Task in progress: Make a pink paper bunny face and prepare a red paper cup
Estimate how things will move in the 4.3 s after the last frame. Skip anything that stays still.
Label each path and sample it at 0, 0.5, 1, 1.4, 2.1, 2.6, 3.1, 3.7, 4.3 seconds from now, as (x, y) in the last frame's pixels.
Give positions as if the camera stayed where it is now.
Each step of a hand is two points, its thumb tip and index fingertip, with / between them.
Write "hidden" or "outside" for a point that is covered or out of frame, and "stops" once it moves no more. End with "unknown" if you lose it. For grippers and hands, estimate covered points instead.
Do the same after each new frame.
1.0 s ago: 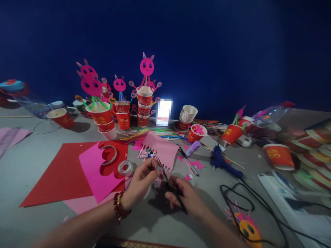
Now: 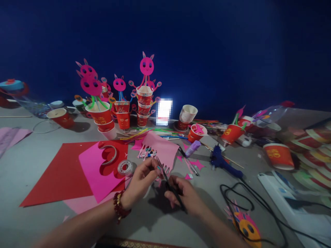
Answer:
black-handled scissors: (168, 183) (168, 182) (171, 184) (170, 184) (170, 184) (171, 183) (183, 174) (197, 163) (197, 165)
small pink paper ear piece: (159, 170) (159, 171) (161, 174) (161, 174) (161, 174) (162, 174) (165, 176) hidden hidden
left hand: (162, 169)/(158, 172) (162, 168)/(157, 172) (165, 172)/(160, 175) (166, 174)/(160, 176) (166, 174)/(160, 176) (165, 174)/(159, 176) (166, 179)/(164, 180) (171, 195)/(174, 194) (181, 195)/(180, 195)

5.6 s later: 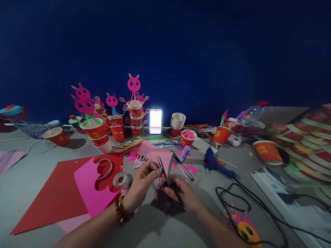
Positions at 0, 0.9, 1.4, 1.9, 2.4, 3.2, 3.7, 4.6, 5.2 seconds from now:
black-handled scissors: (167, 180) (166, 180) (166, 180) (166, 181) (168, 180) (184, 174) (175, 174) (166, 180) (167, 180)
small pink paper ear piece: (160, 170) (159, 170) (160, 170) (160, 170) (160, 171) (170, 183) (164, 174) (161, 172) (160, 171)
left hand: (161, 171)/(156, 173) (161, 171)/(157, 172) (161, 171)/(157, 172) (161, 171)/(157, 172) (162, 171)/(158, 174) (172, 185)/(167, 184) (164, 173)/(161, 178) (161, 170)/(158, 174) (160, 169)/(157, 173)
right hand: (162, 188)/(167, 189) (162, 188)/(167, 189) (162, 188)/(168, 190) (160, 188)/(167, 189) (160, 187)/(171, 188) (171, 179)/(175, 178) (166, 183)/(171, 182) (162, 189)/(171, 190) (161, 188)/(171, 190)

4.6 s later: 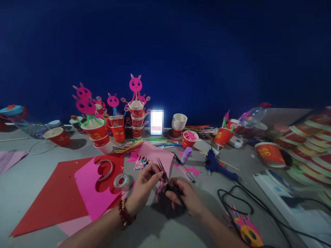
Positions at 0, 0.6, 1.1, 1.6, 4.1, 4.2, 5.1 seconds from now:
black-handled scissors: (168, 182) (169, 183) (185, 176) (186, 178) (167, 182) (168, 181) (201, 225)
small pink paper ear piece: (162, 174) (162, 173) (170, 184) (170, 179) (161, 171) (160, 170) (165, 208)
left hand: (163, 172)/(159, 176) (162, 171)/(159, 175) (172, 184)/(166, 186) (173, 181)/(167, 183) (161, 170)/(157, 172) (161, 170)/(157, 172) (157, 207)/(159, 208)
right hand: (164, 192)/(172, 193) (163, 190)/(173, 192) (169, 184)/(174, 176) (169, 183)/(174, 178) (159, 193)/(168, 192) (161, 189)/(170, 190) (192, 222)/(202, 223)

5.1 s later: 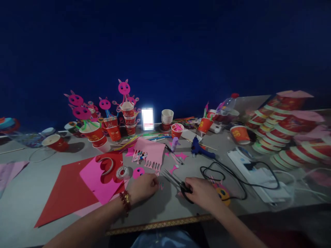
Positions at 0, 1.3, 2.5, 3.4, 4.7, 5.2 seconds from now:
black-handled scissors: (180, 185) (178, 183) (175, 176) stops
round pink paper bunny face: (138, 173) hidden hidden (139, 172) (147, 176) (152, 178)
left hand: (154, 186)/(156, 187) (155, 189)/(163, 189) (155, 194)/(162, 182) (139, 178)/(138, 168) (146, 178)/(144, 168) (151, 186)/(152, 172)
right hand: (181, 192)/(188, 191) (181, 188)/(182, 185) (166, 193)/(163, 184) unknown

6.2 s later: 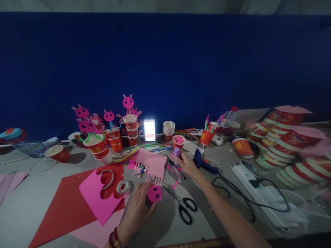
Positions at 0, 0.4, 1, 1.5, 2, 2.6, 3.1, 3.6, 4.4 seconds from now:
round pink paper bunny face: (155, 194) (154, 193) (153, 192) (154, 191) (156, 189) (160, 193) (162, 191) (163, 187) (163, 190)
purple glue stick: (177, 157) (185, 165) (186, 164) (189, 164) (181, 191) (182, 200) (178, 198) (186, 197) (184, 195)
purple glue stick cap: (177, 152) (182, 162) (180, 161) (179, 157) stops
left hand: (155, 198)/(154, 181) (154, 199)/(153, 182) (154, 198)/(152, 182) (153, 198)/(151, 182) (152, 190)/(158, 181) (160, 202)/(162, 182) (160, 198)/(167, 184) (160, 190)/(167, 186) (161, 193)/(166, 184)
right hand: (175, 156)/(173, 152) (183, 166)/(183, 168) (184, 164)/(183, 162) (185, 167)/(187, 162) (181, 195)/(175, 182) (181, 201)/(178, 191) (176, 199)/(173, 189) (182, 197)/(183, 191) (181, 192)/(182, 191)

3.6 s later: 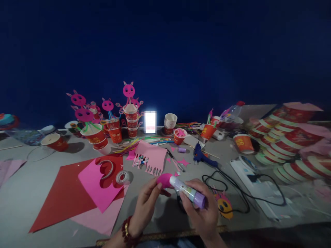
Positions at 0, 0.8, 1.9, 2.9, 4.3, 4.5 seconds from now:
purple glue stick: (188, 192) (186, 190) (183, 186) (181, 185) (183, 185) (184, 185)
left hand: (161, 184)/(168, 179) (162, 187)/(167, 178) (162, 190)/(163, 177) (162, 190)/(165, 178) (159, 192)/(159, 179) (160, 193)/(159, 179)
right hand: (184, 192)/(185, 185) (183, 186)/(184, 185) (178, 183)/(180, 185) stops

